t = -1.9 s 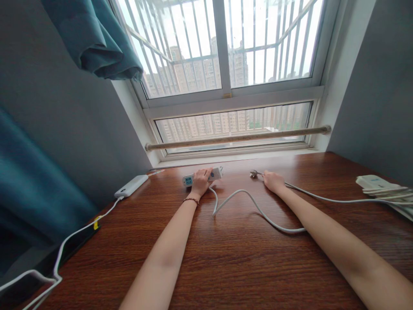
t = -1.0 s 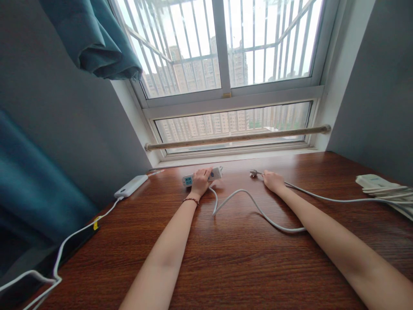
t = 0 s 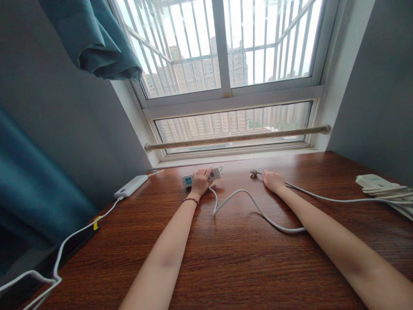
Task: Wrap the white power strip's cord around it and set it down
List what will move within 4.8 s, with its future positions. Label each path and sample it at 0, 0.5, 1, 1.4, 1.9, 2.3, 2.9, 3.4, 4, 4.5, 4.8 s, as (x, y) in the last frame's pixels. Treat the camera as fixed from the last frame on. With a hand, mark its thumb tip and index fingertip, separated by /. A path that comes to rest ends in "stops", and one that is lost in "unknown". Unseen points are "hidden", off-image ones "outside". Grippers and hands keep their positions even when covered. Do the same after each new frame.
white power strip with blue sockets and cord: (203, 177) (203, 177) (203, 177) (203, 177) (203, 177) (202, 177) (206, 166) (218, 166) (217, 174) (230, 177) (228, 173)
left hand: (213, 180)/(213, 168) (213, 180)/(212, 168) (213, 179)/(213, 168) (213, 180)/(212, 168) (213, 180)/(212, 168) (212, 180)/(212, 168) (219, 167)/(214, 153) (229, 158)/(220, 145) (234, 162)/(223, 152) (239, 173)/(238, 165) (236, 172)/(232, 165)
right hand: (263, 175)/(266, 177) (262, 175)/(266, 177) (262, 175)/(266, 177) (262, 175)/(266, 177) (262, 175)/(266, 177) (262, 175)/(266, 177) (262, 175)/(264, 174) (227, 178)/(224, 179) (218, 196)/(230, 197) (227, 185)/(226, 189) (229, 188)/(227, 184)

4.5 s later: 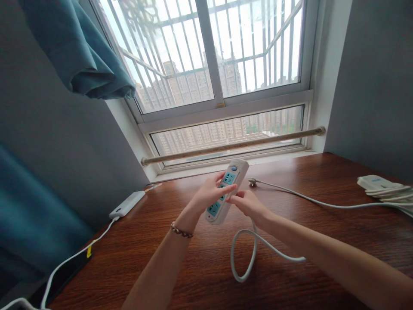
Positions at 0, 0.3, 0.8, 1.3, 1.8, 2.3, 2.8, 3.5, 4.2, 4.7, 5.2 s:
white power strip with blue sockets and cord: (227, 191) (225, 187) (232, 192) (233, 182) (217, 172) (216, 185) (235, 225) (221, 177) (201, 169) (241, 195) (247, 180)
left hand: (237, 187)/(235, 177) (233, 186)/(230, 177) (226, 207)/(230, 188) (231, 199)/(233, 173) (220, 183)/(216, 173) (215, 191)/(221, 175) (225, 223)/(240, 218) (217, 173)/(225, 171) (207, 175)/(199, 163) (231, 203)/(242, 186) (247, 199)/(232, 177)
right hand: (226, 200)/(225, 203) (228, 203)/(225, 198) (246, 188)/(243, 188) unknown

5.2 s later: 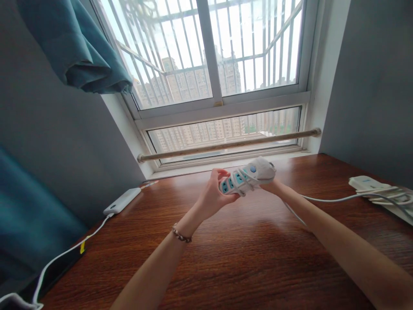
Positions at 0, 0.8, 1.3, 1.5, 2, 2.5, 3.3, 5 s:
white power strip with blue sockets and cord: (242, 178) (228, 177) (200, 166) (201, 171) (245, 202) (237, 174) (218, 171) (254, 193)
left hand: (241, 196)/(227, 175) (233, 181)/(221, 171) (202, 173)/(195, 161) (202, 178)/(205, 166) (236, 207)/(241, 191) (235, 190)/(224, 167) (220, 180)/(212, 166) (248, 208)/(247, 183)

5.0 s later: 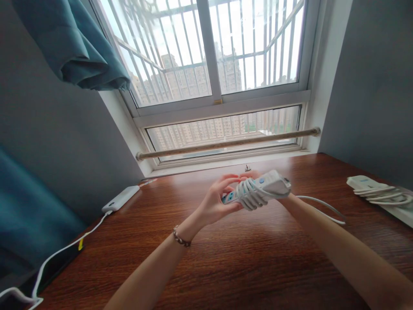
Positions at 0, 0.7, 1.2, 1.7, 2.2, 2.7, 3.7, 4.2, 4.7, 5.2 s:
white power strip with blue sockets and cord: (252, 192) (206, 170) (204, 173) (239, 190) (264, 227) (231, 177) (237, 172) (261, 189) (239, 168) (229, 164)
left hand: (245, 206)/(244, 182) (209, 171)/(205, 171) (205, 169)/(207, 175) (236, 201)/(236, 190) (244, 240)/(239, 201) (228, 189)/(234, 179) (230, 191)/(225, 167) (239, 210)/(241, 184) (235, 191)/(231, 174) (229, 187)/(220, 163)
right hand: (239, 182)/(241, 189) (245, 191)/(245, 188) (243, 206)/(244, 210) (250, 183)/(248, 186) (242, 186)/(251, 184) (236, 183)/(243, 192) (243, 179)/(243, 180) unknown

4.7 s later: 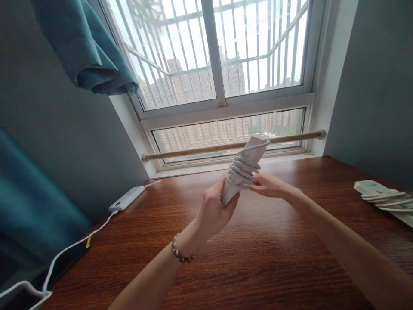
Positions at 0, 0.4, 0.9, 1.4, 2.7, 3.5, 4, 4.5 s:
white power strip with blue sockets and cord: (243, 171) (233, 167) (220, 169) (212, 164) (252, 184) (209, 166) (243, 211) (257, 236)
left hand: (239, 193)/(235, 177) (233, 189)/(224, 166) (220, 181)/(214, 165) (211, 181)/(205, 161) (244, 204)/(231, 179) (210, 170)/(205, 165) (235, 221)/(248, 203) (238, 243)/(252, 228)

